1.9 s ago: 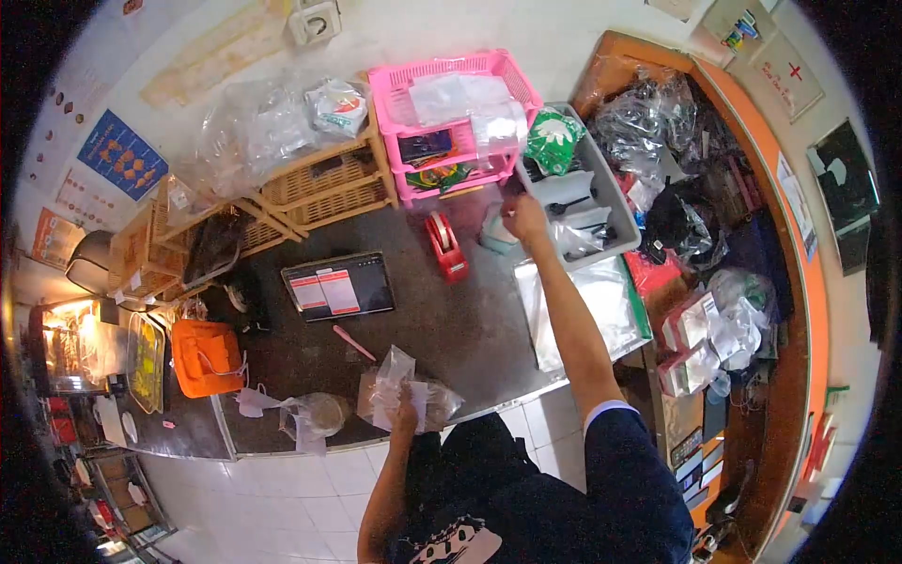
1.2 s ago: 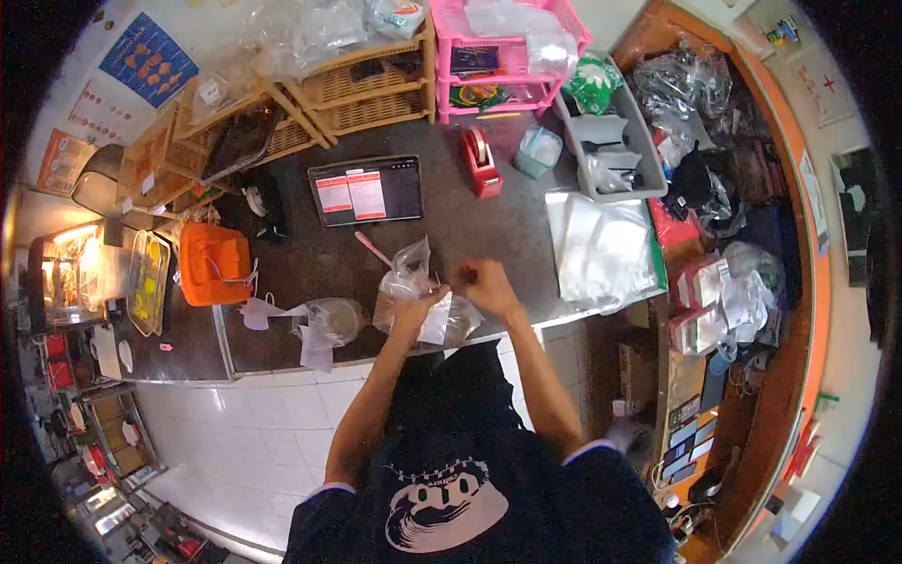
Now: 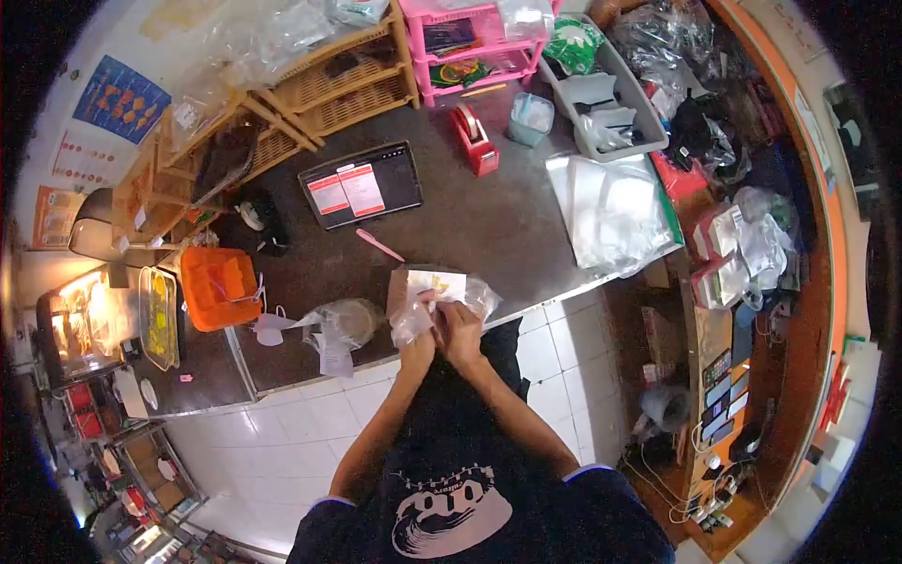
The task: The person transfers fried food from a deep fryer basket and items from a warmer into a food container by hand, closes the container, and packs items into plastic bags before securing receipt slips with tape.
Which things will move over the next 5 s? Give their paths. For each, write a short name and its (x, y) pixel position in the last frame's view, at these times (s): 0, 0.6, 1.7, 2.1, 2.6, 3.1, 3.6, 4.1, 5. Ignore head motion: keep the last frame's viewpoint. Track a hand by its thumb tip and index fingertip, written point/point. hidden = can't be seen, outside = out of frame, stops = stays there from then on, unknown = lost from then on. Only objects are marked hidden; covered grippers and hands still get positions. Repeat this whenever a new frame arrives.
strip of clear tape: hidden hidden hidden hidden hidden (494, 140) (510, 168) (521, 220) (474, 306)
left hand: (425, 304)/(431, 298) (414, 305)/(425, 318) (423, 310)/(431, 305) (425, 315)/(431, 307) (439, 320)/(430, 319) (423, 372)/(425, 363) (464, 169)/(478, 172) (492, 167)/(488, 169) (410, 321)/(405, 311)
right hand: (437, 317)/(441, 306) (463, 292)/(467, 286) (455, 290)/(451, 285) (442, 280)/(440, 265) (447, 295)/(440, 284) (499, 147)/(505, 141) (519, 184)/(523, 181) (546, 244)/(546, 244) (551, 284)/(584, 288)

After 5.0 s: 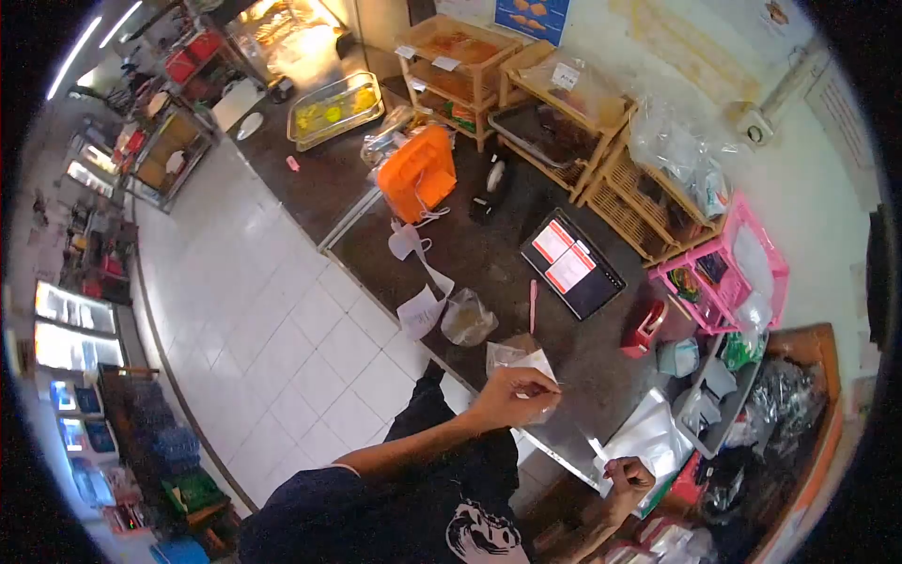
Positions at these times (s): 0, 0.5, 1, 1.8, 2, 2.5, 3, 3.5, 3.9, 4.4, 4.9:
receipt slip with black header bars: (420, 312) (420, 312) (425, 314) (571, 392) (591, 410) (580, 424) (599, 375) (533, 440) (537, 403) (541, 410) (542, 396)
receipt slip with QR code: (406, 243) (406, 243) (407, 243) (600, 433) (610, 423) (587, 431) (662, 439) (722, 498) (663, 471) stops
strip of clear tape: (581, 430) (484, 412) (580, 492) hidden hidden hidden hidden hidden hidden (724, 477) (725, 470)
left hand: (554, 399)/(557, 391) (439, 375)/(444, 370) (448, 291)/(444, 284) (606, 416)/(630, 410) (630, 420)/(637, 419) (641, 434)/(643, 422) (606, 361)/(600, 352) (537, 433)/(534, 432) (547, 399)/(540, 392) (542, 409)/(540, 406) (544, 401)/(545, 398)
right hand: (614, 463)/(622, 482) (518, 457)/(530, 474) (585, 510)/(585, 515) (635, 434)/(738, 359) (657, 448)/(733, 376) (647, 437)/(703, 388) (695, 463)/(736, 440) (759, 484)/(771, 464) (752, 496)/(761, 473) (730, 501)/(739, 478) (720, 498)/(728, 477)

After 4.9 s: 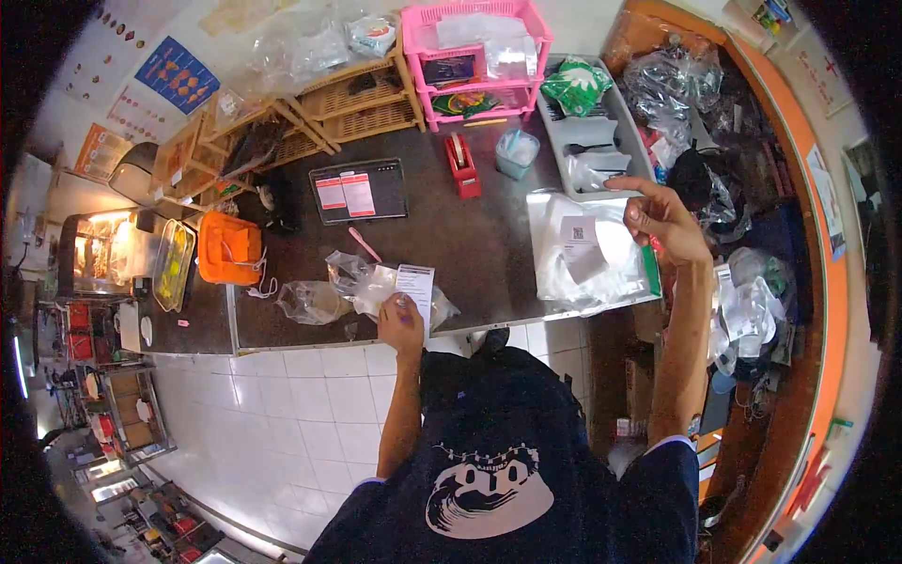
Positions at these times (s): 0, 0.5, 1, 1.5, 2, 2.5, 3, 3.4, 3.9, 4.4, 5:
food box in clear plastic bag: (383, 292) (383, 292) (383, 292) (383, 292) (383, 292) (383, 292) (383, 292) (383, 292) (383, 292) (399, 305) (398, 303)
receipt slip with QR code: (581, 245) (578, 242) (580, 231) (534, 227) (509, 255) stops
strip of clear tape: (592, 185) (615, 218) (663, 253) (701, 284) (730, 311) (634, 328) (455, 287) (422, 272) (415, 284) (416, 286) hidden
left hand: (405, 300)/(401, 298) (589, 277)/(569, 249) (591, 257)/(586, 249) (551, 234)/(540, 215) (709, 296)/(710, 320) (578, 314)/(577, 310) (399, 280)/(405, 273) (382, 265)/(382, 261) (382, 275)/(379, 269) (387, 276)/(379, 266) (356, 255)/(356, 241)
right hand: (625, 213)/(610, 187) (664, 249)/(629, 216) (724, 275)/(703, 269) (785, 305)/(775, 308) (762, 301)/(748, 308) (678, 346)/(676, 349) (487, 297)/(488, 299) (454, 280)/(456, 286) (446, 301)/(445, 306) (443, 298)/(445, 306) (473, 283)/(479, 289)

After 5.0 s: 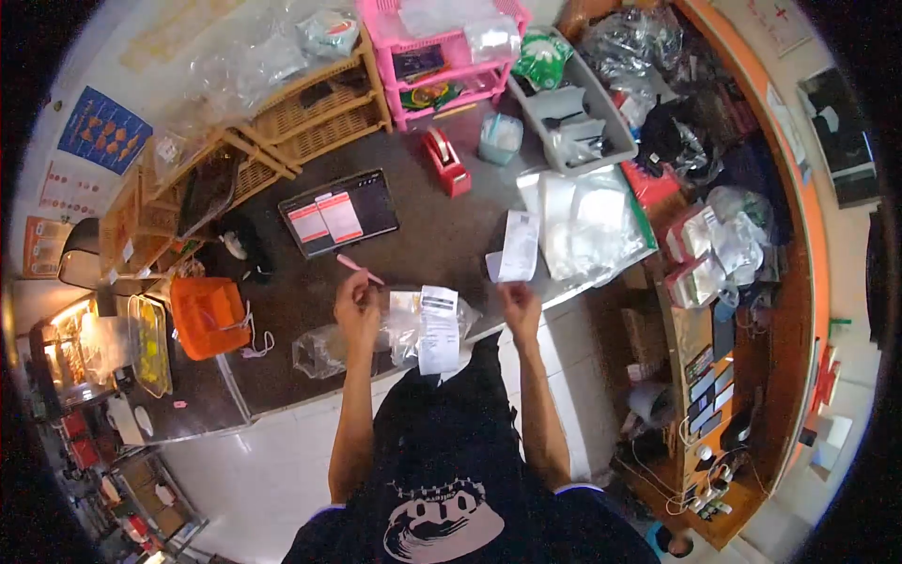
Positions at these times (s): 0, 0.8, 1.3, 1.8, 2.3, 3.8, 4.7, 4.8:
food box in clear plastic bag: (417, 324) (417, 324) (417, 324) (417, 324) (417, 324) (556, 365) (379, 312) (370, 317)
receipt slip with black header bars: (438, 329) (438, 329) (438, 329) (438, 329) (438, 329) (605, 362) (380, 319) (372, 332)
strip of clear tape: hidden (480, 205) (508, 231) (437, 365) (429, 341) hidden hidden hidden
left hand: (368, 289)/(364, 273) (449, 180)/(464, 180) (487, 196)/(481, 191) (383, 374)/(378, 368) (384, 341)/(378, 336) (446, 360)/(451, 355) (320, 324)/(312, 316) (309, 326)/(295, 317)
right hand: (499, 285)/(504, 289) (504, 226)/(505, 231) (532, 270)/(532, 279) (481, 357)/(484, 358) (467, 337)/(466, 335) (568, 351)/(561, 350) (396, 323)/(389, 308) (423, 307)/(416, 297)

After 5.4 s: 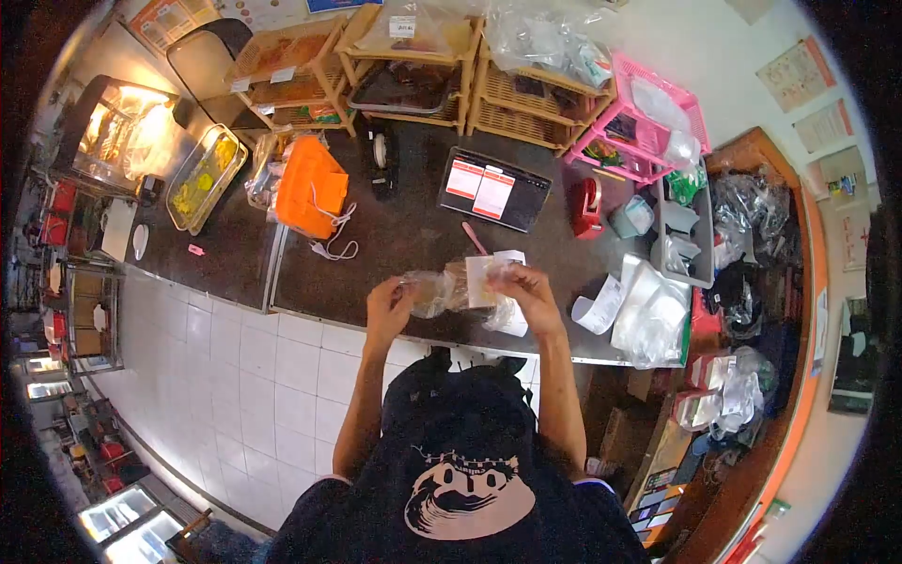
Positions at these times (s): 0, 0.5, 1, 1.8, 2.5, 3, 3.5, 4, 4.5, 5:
round cup in clear plastic bag: (427, 293) (438, 292) (451, 308) (454, 320) (436, 296) (433, 308) (423, 296) (425, 295) (420, 286) (415, 281)
left hand: (416, 290)/(412, 284) (447, 299)/(446, 281) (462, 302)/(460, 291) (470, 305)/(472, 298) (444, 293)/(447, 285) (446, 301)/(450, 293) (429, 292)/(424, 293) (425, 309)/(423, 291) (429, 268)/(427, 266) (429, 269)/(426, 266)
right hand: (498, 281)/(492, 274) (454, 293)/(457, 274) (472, 308)/(477, 286) (466, 303)/(457, 291) (459, 298)/(464, 287) (446, 298)/(442, 267) (447, 280)/(444, 273) (454, 269)/(456, 260) (435, 272)/(433, 262) (431, 266)/(431, 254)

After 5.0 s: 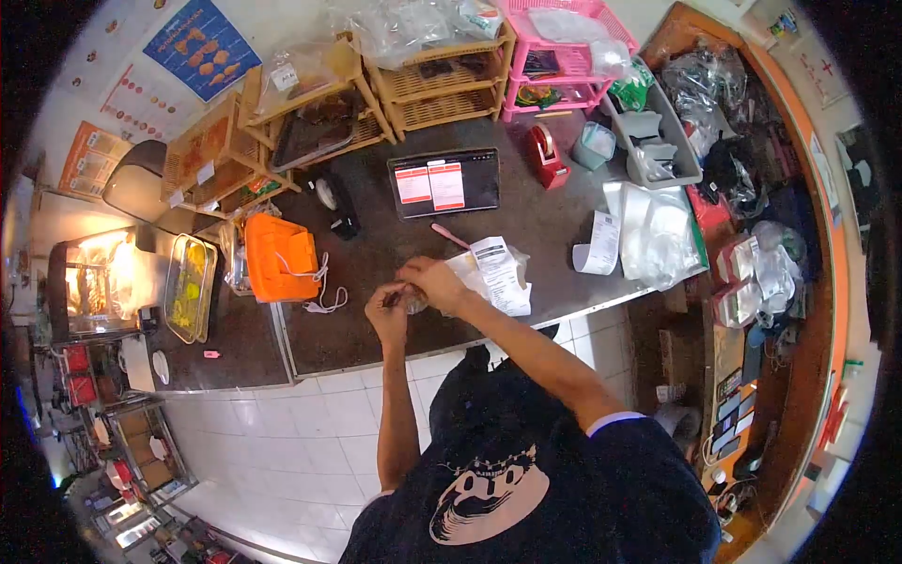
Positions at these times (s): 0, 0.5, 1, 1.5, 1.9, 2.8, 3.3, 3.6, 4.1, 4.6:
food box in clear plastic bag: (486, 276) (486, 276) (519, 275) (739, 363) (749, 378) (745, 345) stops
round cup in clear plastic bag: (411, 299) (411, 291) (426, 294) (697, 333) (771, 357) hidden hidden hidden hidden hidden
receipt slip with black header bars: (502, 275) (502, 275) (537, 286) (761, 369) (748, 411) (743, 360) (743, 360) (743, 360) hidden hidden
receipt slip with QR code: (599, 244) (599, 244) (599, 244) (599, 244) (599, 244) (599, 244) (599, 244) (602, 258) (798, 259) (780, 280)
left hand: (410, 289)/(405, 287) (402, 296)/(399, 296) (404, 313)/(397, 305) (638, 311)/(638, 278) (708, 334)/(706, 316) (573, 364)/(568, 357) (446, 452)/(444, 448) (473, 422)/(468, 415) (568, 368)/(558, 361) (574, 352)/(561, 347)
right hand: (411, 284)/(405, 274) (411, 266)/(406, 262) (458, 305)/(457, 295) (706, 350)/(697, 351) (772, 365)/(765, 371) (736, 313)/(738, 303) (627, 253)/(637, 250) (608, 265)/(606, 259) (813, 261)/(811, 264) (783, 285)/(784, 286)

